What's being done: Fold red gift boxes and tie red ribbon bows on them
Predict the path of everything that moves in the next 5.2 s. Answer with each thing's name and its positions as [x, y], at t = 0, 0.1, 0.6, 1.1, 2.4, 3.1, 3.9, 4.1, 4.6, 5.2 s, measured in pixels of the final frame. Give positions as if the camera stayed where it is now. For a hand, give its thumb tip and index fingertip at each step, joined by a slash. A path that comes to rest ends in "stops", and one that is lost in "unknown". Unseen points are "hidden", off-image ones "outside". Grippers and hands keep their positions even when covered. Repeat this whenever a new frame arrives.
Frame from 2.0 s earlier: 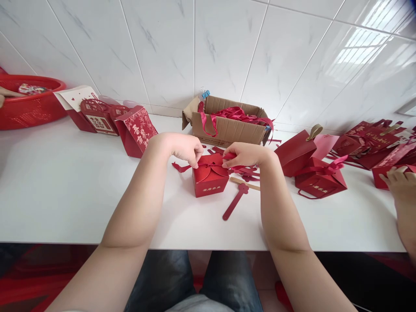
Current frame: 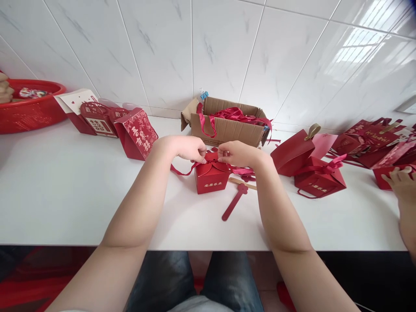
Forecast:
small red gift box with gold lettering: [212, 175] [210, 176] [210, 175] [210, 175] [210, 175] [210, 175] [213, 179] [215, 179] stops
left hand: [205, 165]/[198, 164] [204, 166]/[197, 164] [203, 166]/[197, 165] [204, 167]/[197, 165] [213, 151]/[201, 155] [217, 154]/[211, 152] [205, 167]/[202, 165] [202, 165]/[201, 163] [222, 143]/[225, 140] [217, 163]/[214, 162]
right hand: [221, 162]/[223, 161] [220, 168]/[225, 163] [231, 173]/[228, 169] [231, 168]/[229, 166] [222, 156]/[211, 149] [219, 159]/[215, 155] [220, 163]/[220, 165] [218, 161]/[218, 166] [217, 161]/[219, 170] [219, 160]/[224, 156]

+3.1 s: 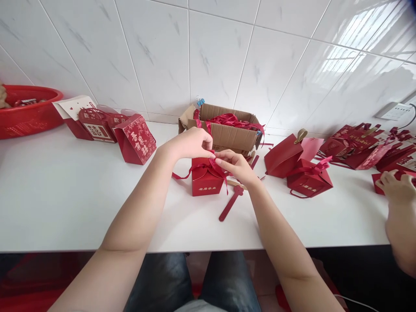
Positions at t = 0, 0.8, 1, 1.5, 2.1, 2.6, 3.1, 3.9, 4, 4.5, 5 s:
small red gift box with gold lettering: [207, 178] [210, 182] [212, 181] [213, 184] [213, 184] [213, 184] [211, 182] stops
red satin ribbon: [212, 162] [211, 164] [211, 163] [215, 161] [216, 164] [215, 164] [216, 164] [216, 164] [216, 164] [217, 166] [220, 167]
left hand: [213, 158]/[208, 156] [202, 170]/[199, 168] [199, 168]/[199, 166] [218, 147]/[221, 144] [213, 166]/[211, 165] [212, 167]/[210, 165] [213, 168]/[213, 162] [214, 166]/[218, 158] [213, 166]/[218, 158] [215, 165]/[221, 154] [218, 158]/[222, 150]
right hand: [215, 162]/[212, 158] [217, 166]/[216, 168] [214, 164]/[215, 169] [214, 164]/[215, 172] [215, 163]/[220, 159] [215, 165]/[218, 164] stops

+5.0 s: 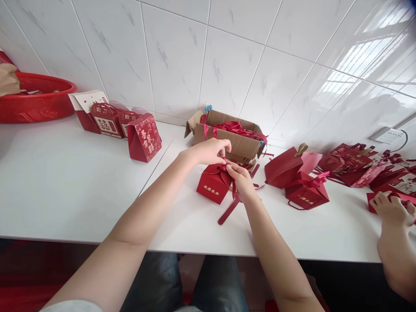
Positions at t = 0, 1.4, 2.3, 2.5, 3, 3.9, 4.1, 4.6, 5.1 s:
small red gift box with gold lettering: [214, 184] [215, 195] [218, 195] stops
red satin ribbon: [225, 171] [224, 183] [220, 181] [221, 181] [217, 184] [222, 181] stops
left hand: [224, 162]/[227, 155] [217, 178]/[219, 178] [216, 177]/[216, 179] [219, 175]/[218, 178] [216, 172]/[215, 175] [217, 176]/[220, 176] [217, 175]/[221, 176] [217, 175]/[219, 177] [216, 174]/[217, 175]
right hand: [225, 165]/[222, 170] [235, 174]/[231, 167] [232, 181]/[220, 175] [228, 182]/[219, 178] [233, 180]/[214, 185] [236, 181]/[226, 172] [239, 180]/[227, 172] [235, 180]/[221, 180] [235, 181]/[221, 174]

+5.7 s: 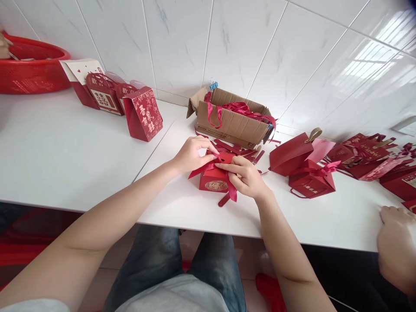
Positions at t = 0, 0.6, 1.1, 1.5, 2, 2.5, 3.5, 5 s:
left hand: [217, 155]/[218, 157] [213, 153]/[213, 154] [212, 153]/[215, 154] [214, 154]/[219, 151] [213, 153]/[217, 152] [214, 155]/[213, 155] [209, 154]/[210, 149] [214, 154]/[215, 150]
right hand: [232, 172]/[216, 166] [231, 173]/[215, 169] [233, 167]/[220, 162] [232, 167]/[218, 161] [235, 165]/[226, 152] [234, 167]/[222, 159] [231, 171]/[216, 170] [241, 163]/[229, 153]

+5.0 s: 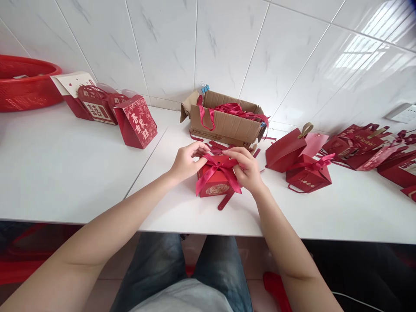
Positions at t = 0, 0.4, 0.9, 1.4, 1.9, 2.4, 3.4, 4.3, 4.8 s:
small red gift box with gold lettering: [216, 179] [214, 180] [215, 181] [215, 181] [216, 180] [216, 178] [217, 179] [216, 176] [217, 161]
left hand: [208, 157]/[209, 152] [208, 159]/[209, 151] [207, 158]/[209, 148] [207, 158]/[208, 145] [210, 158]/[212, 155] [208, 159]/[211, 155] [209, 173]/[217, 155] [209, 169]/[214, 154] [202, 188]/[210, 142]
right hand: [235, 164]/[223, 155] [233, 166]/[214, 168] [232, 167]/[213, 170] [231, 167]/[214, 170] [235, 163]/[228, 148] [235, 162]/[228, 152] [230, 158]/[230, 155] [235, 193]/[224, 151] [225, 175]/[230, 143]

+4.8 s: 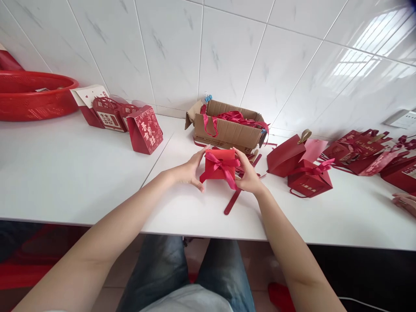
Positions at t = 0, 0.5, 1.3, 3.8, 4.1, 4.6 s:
small red gift box with gold lettering: [220, 166] [220, 164] [217, 156] [285, 151] stops
red satin ribbon: [219, 165] [219, 163] [217, 153] [295, 142] stops
red floral-patterned gift box: [144, 130] [144, 130] [144, 130] [147, 129] [162, 121] [200, 147]
left hand: [206, 191]/[213, 147] [212, 180]/[213, 150] [214, 175]/[205, 143] [153, 137]/[136, 130] [167, 130]/[152, 123] [198, 155]/[190, 146]
right hand: [228, 179]/[232, 148] [226, 177]/[233, 147] [221, 172]/[230, 149] [285, 161]/[315, 161] [270, 155]/[293, 145] [237, 156]/[232, 156]

